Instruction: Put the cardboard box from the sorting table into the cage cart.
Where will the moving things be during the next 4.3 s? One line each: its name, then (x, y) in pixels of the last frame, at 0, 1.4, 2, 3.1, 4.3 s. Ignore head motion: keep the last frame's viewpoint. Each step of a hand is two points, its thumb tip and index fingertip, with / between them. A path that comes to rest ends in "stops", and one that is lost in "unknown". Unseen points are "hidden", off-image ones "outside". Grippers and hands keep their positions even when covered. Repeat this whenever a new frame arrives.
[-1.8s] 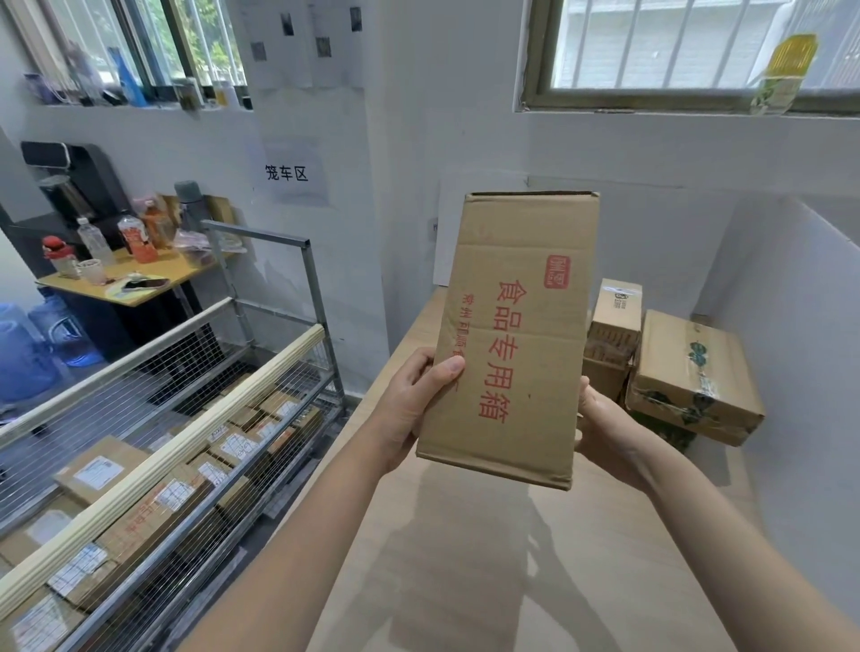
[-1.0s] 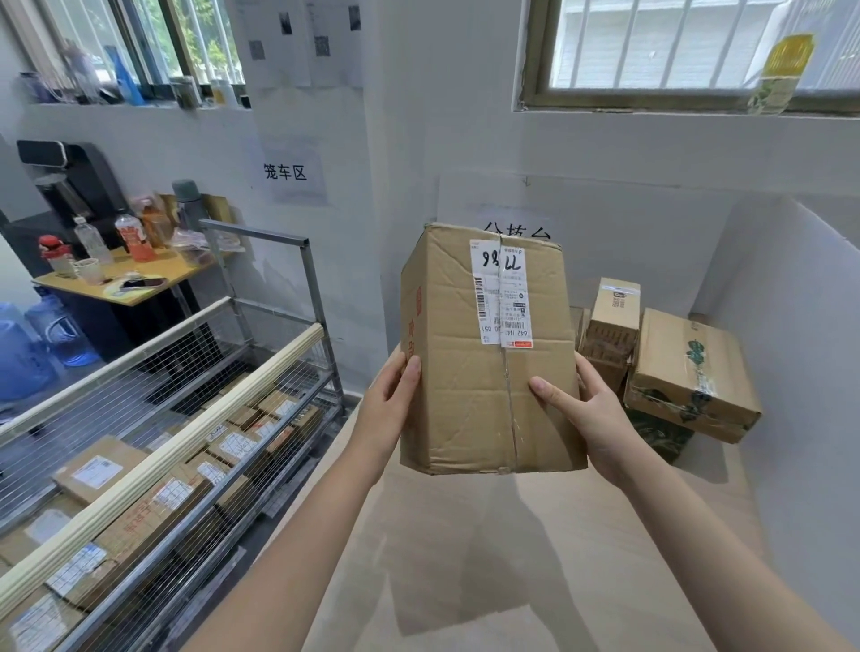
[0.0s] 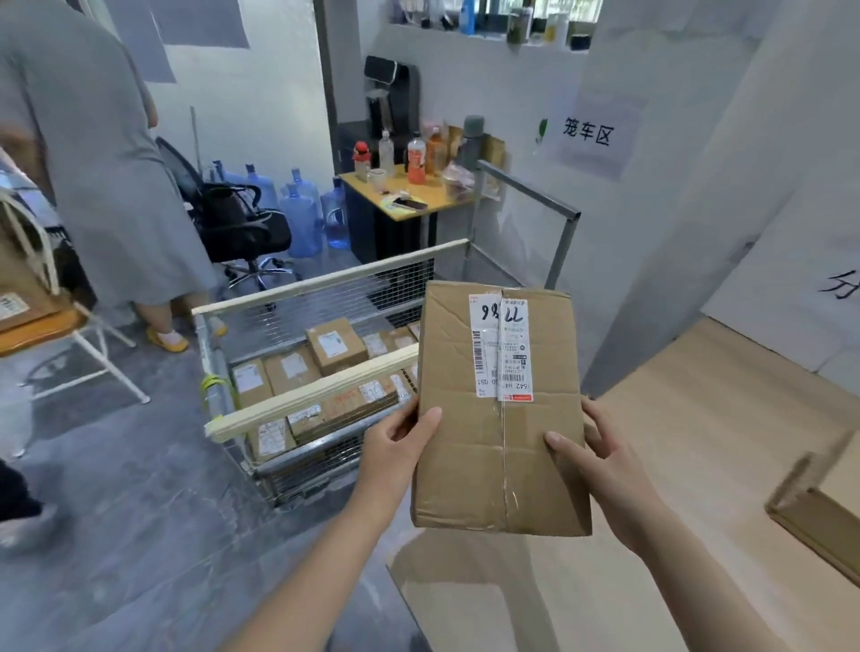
large cardboard box with red print and 7786 label: (500, 407) (271, 254) (371, 253) (393, 314) (389, 321)
left hand: (438, 413)/(433, 395) (226, 254)/(227, 255) (341, 249)/(337, 249) (378, 309)/(368, 313) (378, 322)/(365, 323)
right hand: (548, 437)/(561, 393) (295, 245)/(304, 229) (392, 246)/(398, 236) (409, 308)/(412, 302) (404, 317)/(404, 308)

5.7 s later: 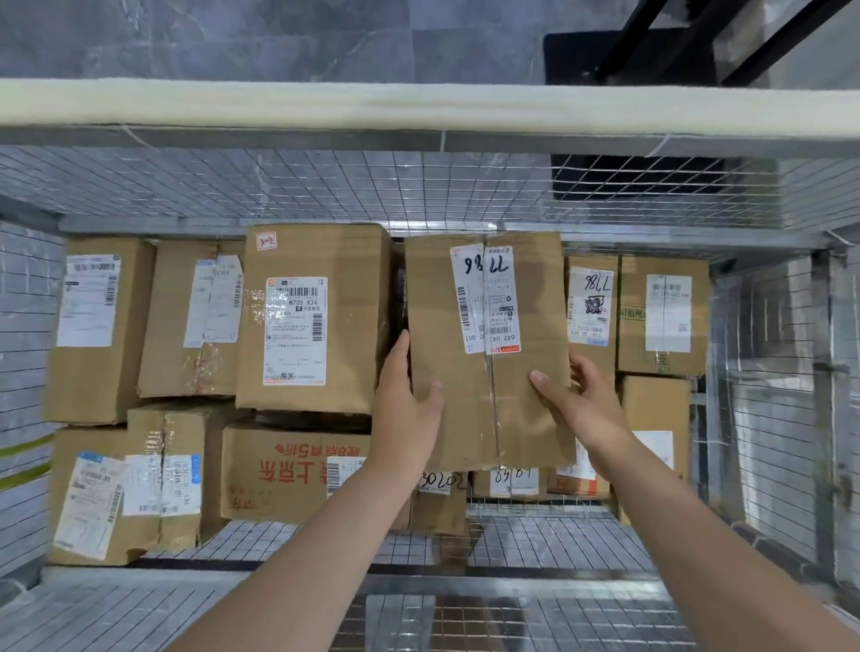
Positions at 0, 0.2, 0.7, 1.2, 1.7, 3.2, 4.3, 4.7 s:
large cardboard box with red print and 7786 label: (489, 350) (486, 352) (471, 373) stops
left hand: (436, 383)/(402, 328) (422, 399)/(399, 338) (267, 260)/(279, 160) unknown
right hand: (528, 372)/(554, 351) (535, 384)/(566, 358) (711, 420)/(747, 331) unknown

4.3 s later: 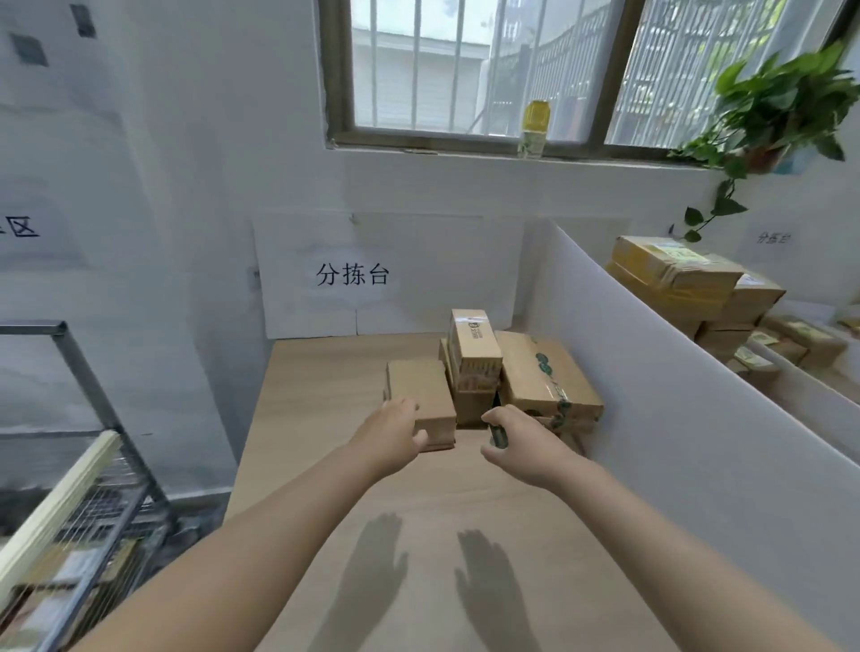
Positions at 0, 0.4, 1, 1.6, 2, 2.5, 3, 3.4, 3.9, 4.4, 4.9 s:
flat cardboard box with red-and-white tape: (422, 399) (422, 399) (418, 396) (405, 417) (414, 359) (465, 379) (501, 399) (512, 397) (492, 412) (498, 408) (475, 456)
left hand: (424, 426)/(416, 406) (414, 410)/(405, 397) (405, 403)/(385, 405) (391, 429)/(373, 439) (406, 406)/(376, 401) (451, 438)/(417, 426) (445, 444)/(445, 415) (505, 446)/(469, 423) (453, 439)/(452, 412) (442, 487)/(447, 448) (437, 443)/(427, 429)
right hand: (479, 443)/(481, 411) (468, 413)/(468, 397) (437, 405)/(447, 409) (426, 434)/(427, 443) (456, 390)/(457, 386) (535, 402)/(499, 415) (559, 405)/(525, 404) (573, 392)/(531, 393) (527, 453)/(539, 390) (541, 409)/(526, 395) (515, 431)/(507, 398)

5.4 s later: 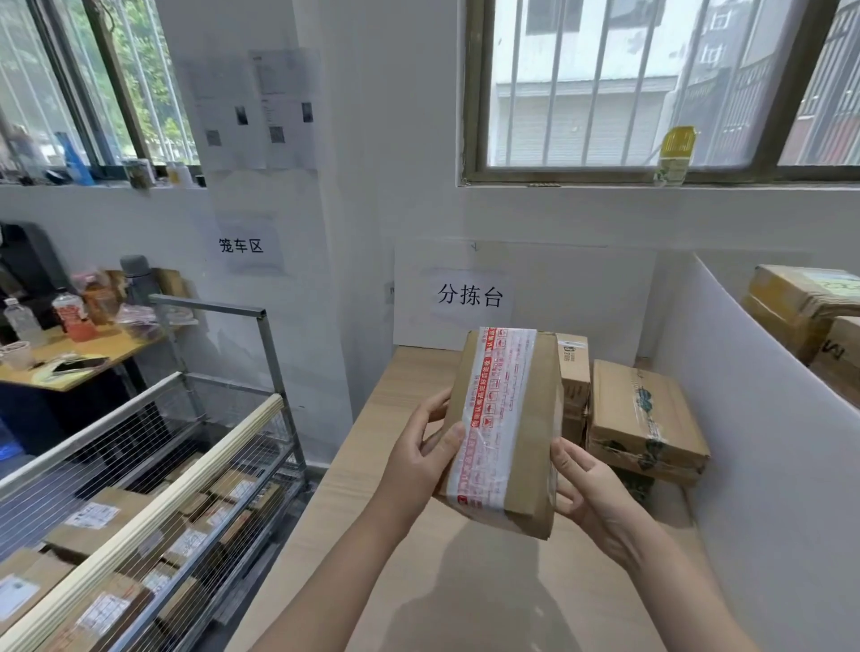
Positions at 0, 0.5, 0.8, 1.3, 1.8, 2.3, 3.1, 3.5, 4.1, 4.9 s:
flat cardboard box with red-and-white tape: (503, 430) (490, 443) (403, 472) (155, 539) outside outside outside outside (59, 407) (154, 508)
left hand: (463, 425)/(458, 393) (439, 445)/(435, 427) (361, 485)/(353, 464) (102, 561)/(106, 547) outside outside outside outside (10, 425)/(20, 444) (115, 530)/(126, 542)
right hand: (546, 444)/(531, 434) (533, 453)/(545, 424) (444, 476)/(452, 443) (221, 520)/(230, 491) outside outside outside/(18, 410) (63, 368)/(64, 384) (79, 390)/(108, 405) (168, 490)/(182, 488)

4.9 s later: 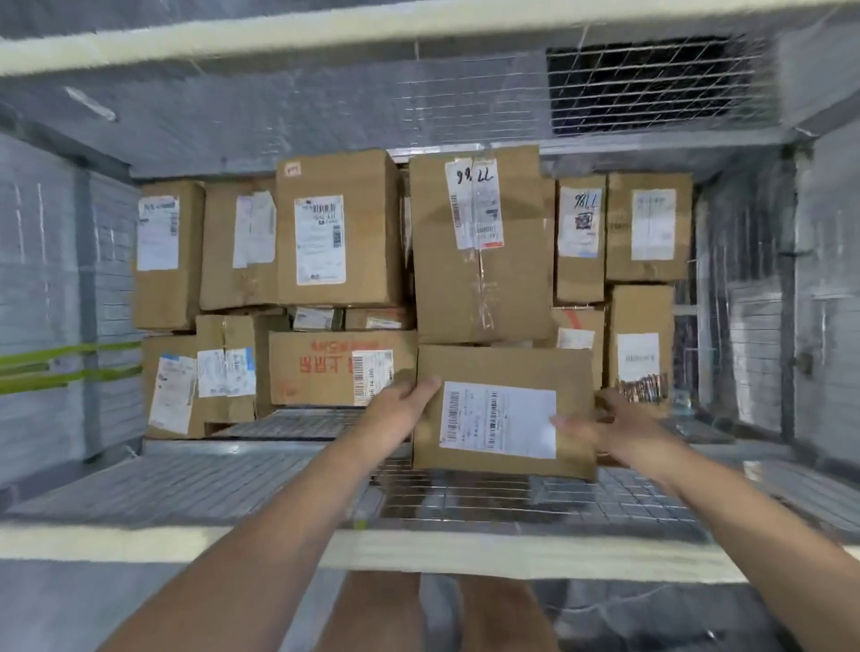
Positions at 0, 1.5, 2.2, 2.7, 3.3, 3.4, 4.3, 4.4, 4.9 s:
flat cardboard box with red-and-white tape: (504, 410) (489, 392) (483, 411) stops
left hand: (438, 372)/(438, 385) (431, 369)/(420, 375) (452, 411)/(467, 386) unknown
right hand: (552, 415)/(576, 385) (538, 378)/(548, 378) (775, 524)/(761, 454) unknown

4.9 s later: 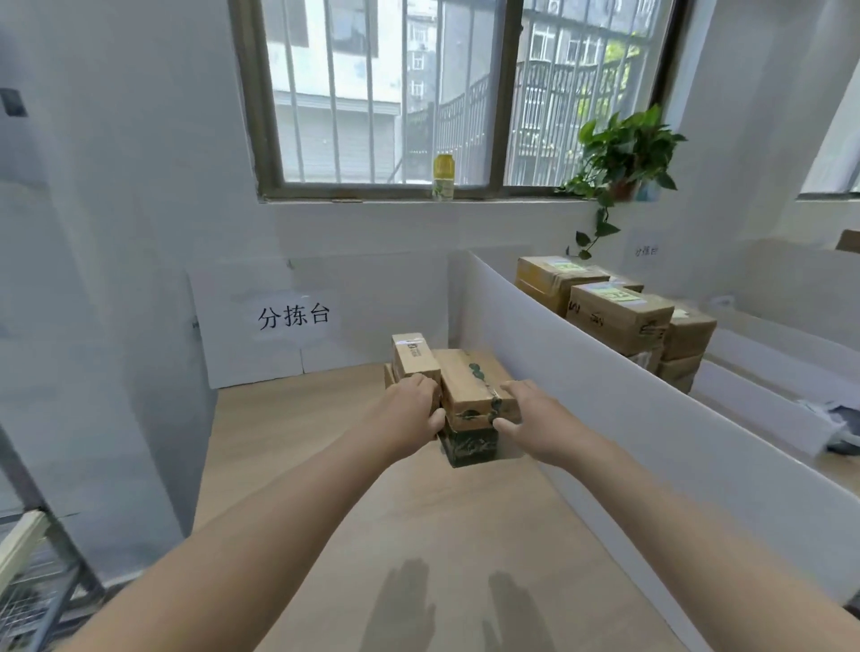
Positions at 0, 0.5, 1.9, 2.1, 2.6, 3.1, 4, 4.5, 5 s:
narrow cardboard box with black logo: (415, 359) (415, 359) (423, 337) (437, 323) (453, 352) (476, 368) (490, 382) (490, 384) (467, 427)
left hand: (441, 404)/(433, 392) (428, 370)/(419, 362) (421, 341)/(414, 337) (436, 334)/(428, 327) (455, 373)/(445, 359) (471, 400)/(458, 373) (510, 395)/(468, 390) (499, 396)/(477, 382) (465, 433)/(458, 423)
right hand: (490, 418)/(498, 380) (470, 373)/(470, 349) (434, 338)/(437, 323) (461, 320)/(457, 311) (500, 361)/(483, 344) (521, 379)/(500, 366) (539, 361)/(516, 373) (537, 375)/(509, 375) (494, 420)/(488, 406)

